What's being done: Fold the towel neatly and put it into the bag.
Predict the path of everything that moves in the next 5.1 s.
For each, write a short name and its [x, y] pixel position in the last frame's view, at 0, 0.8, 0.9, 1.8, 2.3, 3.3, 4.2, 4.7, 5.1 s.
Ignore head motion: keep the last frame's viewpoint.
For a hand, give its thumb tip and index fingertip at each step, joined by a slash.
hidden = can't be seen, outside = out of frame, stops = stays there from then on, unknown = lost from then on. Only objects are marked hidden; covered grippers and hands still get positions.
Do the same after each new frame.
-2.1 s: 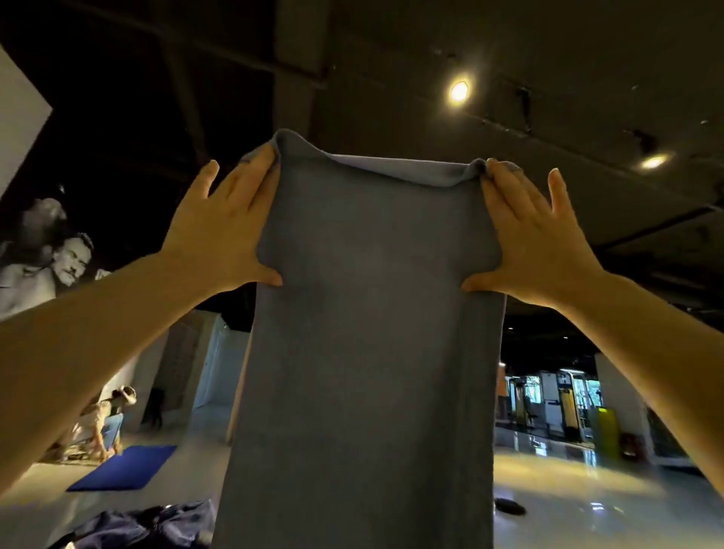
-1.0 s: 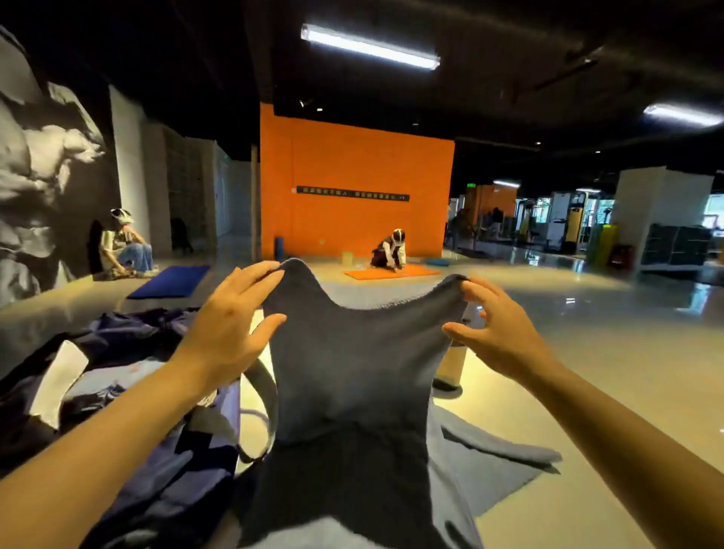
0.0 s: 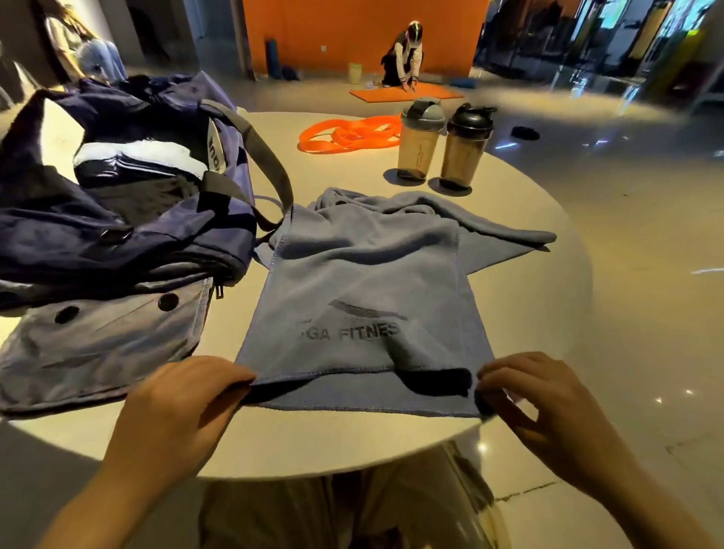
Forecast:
blue-gray Yoga Fitness towel: [368, 311] [364, 307] [366, 308] [368, 298] [373, 182] [409, 98] [384, 289] [373, 326] [374, 332]
left hand: [254, 385]/[252, 378] [250, 407]/[255, 393] [248, 403]/[252, 390] [248, 367]/[264, 353] [251, 123]/[227, 134] outside [250, 97]/[245, 92] [254, 332]/[263, 315] [240, 357]/[247, 348]
right hand: [477, 417]/[470, 392] [498, 396]/[487, 392] [493, 393]/[479, 389] [490, 362]/[477, 342] [534, 121]/[532, 115] outside [546, 131]/[539, 116] [509, 322]/[502, 317] [505, 363]/[493, 343]

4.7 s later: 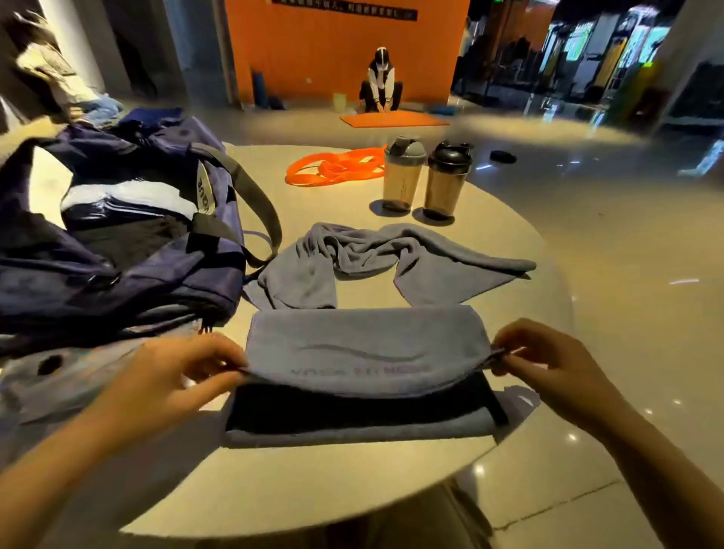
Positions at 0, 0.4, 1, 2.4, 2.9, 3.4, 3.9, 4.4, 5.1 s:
blue-gray Yoga Fitness towel: [364, 368] [365, 373] [364, 379] [370, 429] [370, 424] [326, 423] [362, 413] [363, 413] [359, 405]
left hand: [246, 381]/[254, 362] [231, 406]/[239, 394] [244, 442]/[248, 427] [324, 446]/[324, 389] [285, 412]/[274, 363] [221, 407]/[230, 321] [377, 379]/[366, 313] [356, 421]/[365, 367] [363, 482]/[362, 418]
right hand: [496, 356]/[488, 353] [493, 402]/[481, 382] [493, 437]/[480, 412] [361, 381]/[349, 333] [359, 376]/[346, 330] [284, 387]/[290, 338] [364, 371]/[382, 317] [397, 366]/[409, 323] [430, 438]/[409, 409]

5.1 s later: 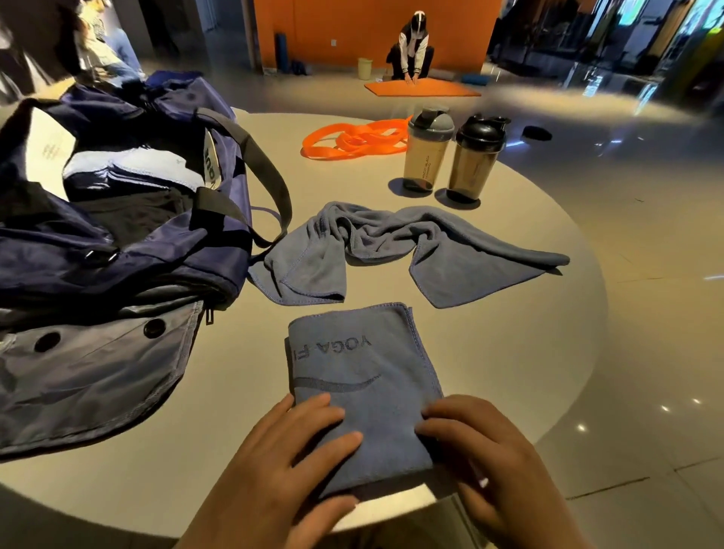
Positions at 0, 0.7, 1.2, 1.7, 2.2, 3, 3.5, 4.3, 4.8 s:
blue-gray Yoga Fitness towel: [364, 396] [406, 378] [391, 428] [398, 429] [405, 365] [420, 338] [420, 338] [420, 338] [417, 411]
navy duffel bag: [119, 209] [119, 209] [119, 209] [119, 209] [119, 209] [117, 217] [109, 275] [106, 345] [131, 334]
left hand: [360, 498]/[364, 426] [343, 351]/[348, 284] [363, 361]/[360, 323] [402, 398]/[391, 326] [369, 302]/[363, 270] [124, 307]/[126, 278] [112, 418]/[129, 377] [250, 488]/[241, 428] [404, 407]/[384, 341]
right hand: [438, 453]/[416, 421] [554, 318]/[505, 285] [458, 332]/[449, 323] [419, 361]/[421, 314] [405, 327]/[399, 276] [186, 305]/[168, 266] [218, 426]/[171, 346] [346, 362]/[340, 325] [421, 422]/[407, 351]

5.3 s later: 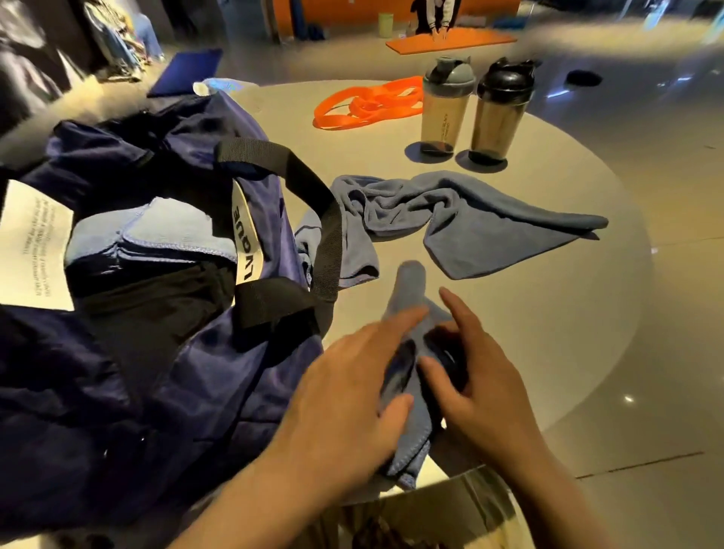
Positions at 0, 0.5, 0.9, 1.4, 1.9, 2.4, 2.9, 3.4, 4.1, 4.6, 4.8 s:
blue-gray Yoga Fitness towel: [413, 374] [418, 387] [433, 383] [420, 361] [223, 290] [263, 289] [305, 275] [181, 224] [91, 271] [94, 274] [99, 266]
navy duffel bag: [147, 311] [147, 311] [147, 311] [147, 311] [147, 311] [159, 310] [213, 313] [193, 301] [187, 298] [189, 280] [195, 284]
left hand: [418, 390]/[433, 300] [414, 399]/[426, 347] [461, 411]/[466, 305] [429, 413]/[418, 275] [74, 265]/[74, 196] [33, 281]/[44, 209] [140, 260]/[122, 214] outside outside outside outside
right hand: [414, 353]/[433, 282] [461, 349]/[439, 325] [455, 377]/[453, 315] [434, 349]/[443, 262] [185, 290]/[158, 180] [225, 279]/[189, 202] [272, 258]/[225, 175] [124, 184]/[99, 159] [13, 298]/[44, 244] [38, 309]/[39, 243] [38, 301]/[44, 242]

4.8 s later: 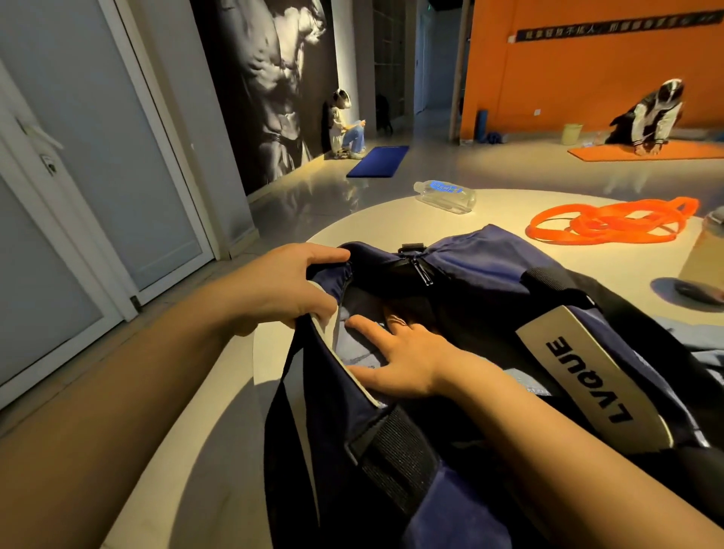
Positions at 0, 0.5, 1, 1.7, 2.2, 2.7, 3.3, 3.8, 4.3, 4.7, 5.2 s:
blue-gray Yoga Fitness towel: [362, 340] [389, 327] [358, 373] [356, 246] stops
navy duffel bag: [469, 402] [480, 395] [472, 403] [488, 430] [467, 407] [391, 319] [373, 301] [385, 291] stops
blue-gray towel: [701, 345] [701, 345] [701, 345] [701, 345] [701, 345] [701, 345] [701, 345] outside outside outside outside
left hand: [332, 312]/[357, 250] [370, 299]/[389, 254] [336, 391]/[357, 276] [422, 441]/[351, 326] [391, 389]/[367, 327] [313, 290]/[315, 268] [339, 314]/[332, 288] [457, 410]/[446, 371] [487, 405]/[468, 385] outside/[620, 510] [702, 530]/[670, 448]
right hand: [340, 369]/[343, 314] [369, 377]/[380, 309] [364, 367]/[373, 310] [545, 509]/[515, 436] [520, 498]/[500, 471] [401, 356]/[403, 358] [393, 350]/[391, 333] [576, 440]/[584, 409] [549, 546]/[536, 502] outside outside

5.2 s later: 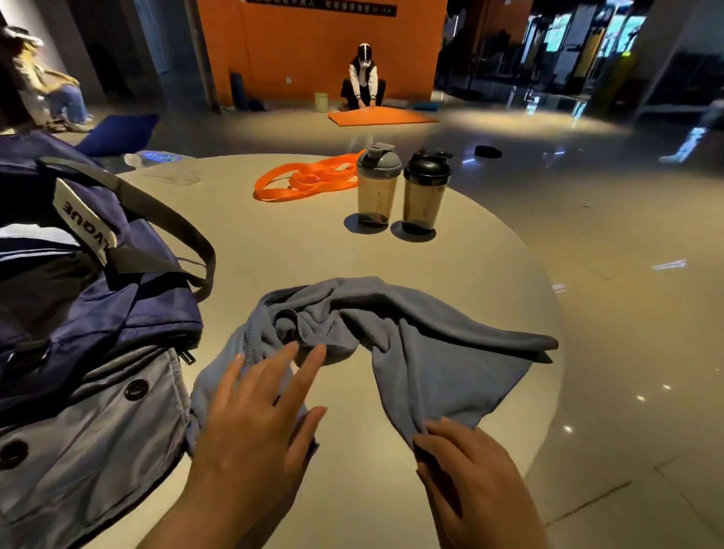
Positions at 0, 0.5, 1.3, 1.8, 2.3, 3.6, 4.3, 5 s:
blue-gray towel: [368, 317] [412, 307] [384, 346] [374, 359] [377, 369] [302, 483] [344, 369] [357, 363]
left hand: [323, 403]/[312, 350] [287, 256]/[293, 250] [341, 348]/[341, 338] [314, 462]/[299, 424] [232, 400]/[237, 382] [60, 353]/[74, 340] [267, 227]/[284, 192] [339, 387]/[345, 343]
right hand: [419, 455]/[411, 446] [563, 260]/[555, 259] [498, 339]/[495, 332] [424, 399]/[413, 388] [340, 403]/[336, 393] [280, 522]/[252, 485] [411, 274]/[405, 270] [379, 481]/[387, 388]

